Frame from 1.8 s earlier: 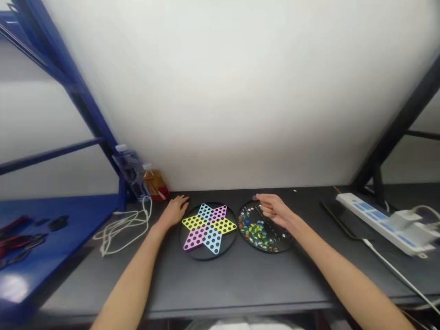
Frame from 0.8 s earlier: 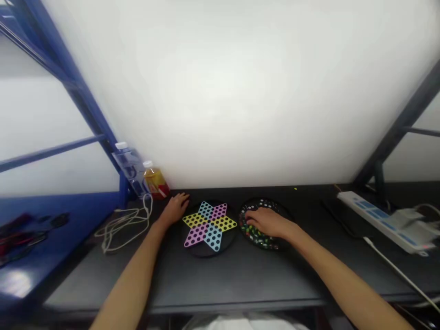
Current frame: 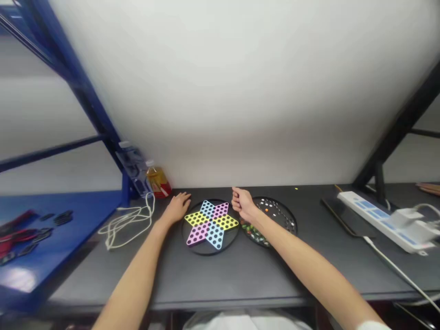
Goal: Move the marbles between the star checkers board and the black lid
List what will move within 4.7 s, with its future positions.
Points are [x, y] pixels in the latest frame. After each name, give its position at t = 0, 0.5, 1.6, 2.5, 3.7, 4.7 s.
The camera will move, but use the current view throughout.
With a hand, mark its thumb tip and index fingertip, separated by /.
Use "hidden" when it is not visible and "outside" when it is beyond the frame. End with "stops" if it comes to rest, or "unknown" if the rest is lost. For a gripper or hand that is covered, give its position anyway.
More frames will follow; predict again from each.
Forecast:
right hand: [233, 187]/[237, 195] [224, 191]/[227, 200] [227, 191]/[224, 199] [253, 204]/[249, 201] [251, 215]/[251, 216] [247, 220]/[251, 220]

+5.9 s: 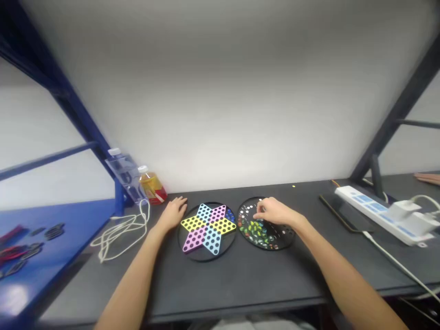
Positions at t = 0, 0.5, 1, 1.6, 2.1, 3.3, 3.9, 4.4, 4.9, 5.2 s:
bunch of dark blue marbles: [230, 214] [230, 214] [230, 214] [230, 214] [230, 214] [217, 206] stops
bunch of light blue marbles: hidden [265, 197] [269, 197] [273, 196] hidden hidden hidden hidden [230, 218] [231, 218]
right hand: [255, 216]/[260, 217] [261, 191]/[262, 201] [263, 220]/[262, 219] [269, 189]/[268, 196] [266, 228]/[266, 227] [229, 189]/[238, 198] [219, 198]/[224, 207] [221, 198]/[225, 208] [223, 198]/[225, 209] [238, 200]/[238, 205]

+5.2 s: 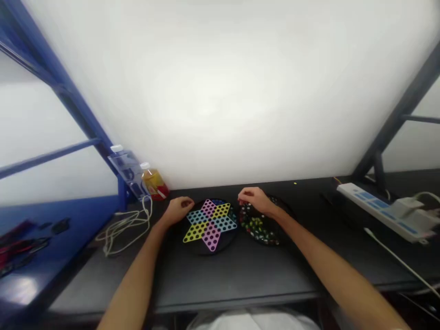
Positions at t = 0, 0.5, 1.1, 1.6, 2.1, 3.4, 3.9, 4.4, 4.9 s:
right hand: [239, 197]/[239, 201] [262, 220]/[256, 218] [254, 202]/[256, 206] [249, 216]/[253, 216] [263, 186]/[265, 195] [249, 222]/[250, 222] [258, 191]/[263, 203] [254, 225]/[252, 223] [252, 206]/[266, 213]

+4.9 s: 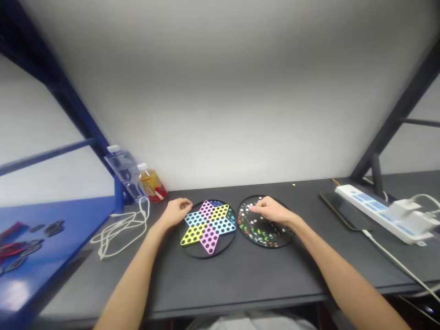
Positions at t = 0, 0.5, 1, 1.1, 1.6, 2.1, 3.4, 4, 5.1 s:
bunch of dark blue marbles: [216, 204] [212, 203] [203, 205] stops
bunch of light blue marbles: [231, 215] [229, 211] [224, 206] stops
bunch of yellow marbles: hidden hidden [262, 201] hidden hidden hidden [232, 226] stops
left hand: [192, 206]/[193, 206] [187, 210]/[192, 203] [192, 208]/[191, 205] [190, 215]/[192, 204] [188, 215]/[191, 203] [189, 214]/[191, 204] [191, 210]/[191, 209] stops
right hand: [252, 208]/[266, 215] [258, 229]/[260, 228] [255, 190]/[262, 201] [244, 190]/[254, 202] [226, 195]/[231, 207] unknown

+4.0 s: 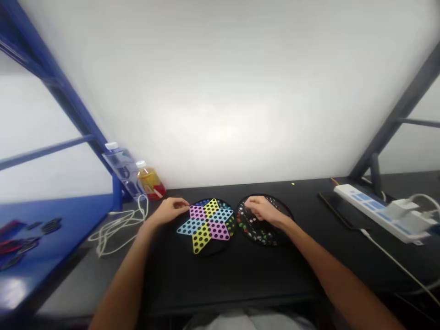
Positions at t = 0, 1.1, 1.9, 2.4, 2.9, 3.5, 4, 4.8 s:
star-shaped Chinese checkers board: [206, 225] [206, 225] [206, 225] [206, 225] [206, 225] [206, 225] [207, 225] [209, 233]
bunch of yellow marbles: [230, 225] [230, 225] [230, 225] [230, 225] [230, 225] [230, 225] [231, 218] [224, 210]
bunch of green marbles: hidden hidden [266, 197] [271, 201] [275, 207] [277, 207] [279, 207] hidden
left hand: [190, 209]/[190, 207] [190, 209]/[190, 207] [189, 208]/[189, 207] [189, 208]/[190, 207] [190, 208]/[190, 207] [190, 208]/[190, 207] [190, 205]/[190, 201] [205, 225]/[209, 208]
right hand: [247, 204]/[248, 210] [249, 198]/[254, 209] [263, 190]/[264, 200] [262, 228]/[262, 227] [267, 197]/[272, 210] [265, 236]/[265, 233] [270, 192]/[277, 204] [243, 192]/[250, 204]

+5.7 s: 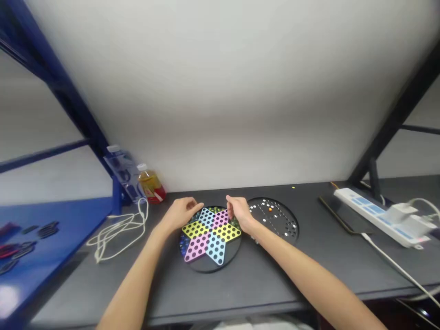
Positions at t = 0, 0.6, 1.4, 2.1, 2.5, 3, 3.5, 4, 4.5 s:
bunch of dark blue marbles: [184, 245] [184, 244] [184, 244] [184, 244] [184, 244] [185, 254] stops
left hand: [203, 205]/[199, 209] [205, 209]/[203, 206] [207, 214]/[205, 208] [207, 214]/[205, 209] [202, 208]/[203, 211] [195, 214]/[197, 216] stops
right hand: [227, 197]/[229, 208] [220, 222]/[216, 217] [252, 205]/[249, 206] [246, 213]/[238, 216] [261, 208]/[257, 207] [247, 215]/[242, 215] [244, 213]/[245, 214] [251, 198]/[251, 207] [247, 224]/[247, 224]

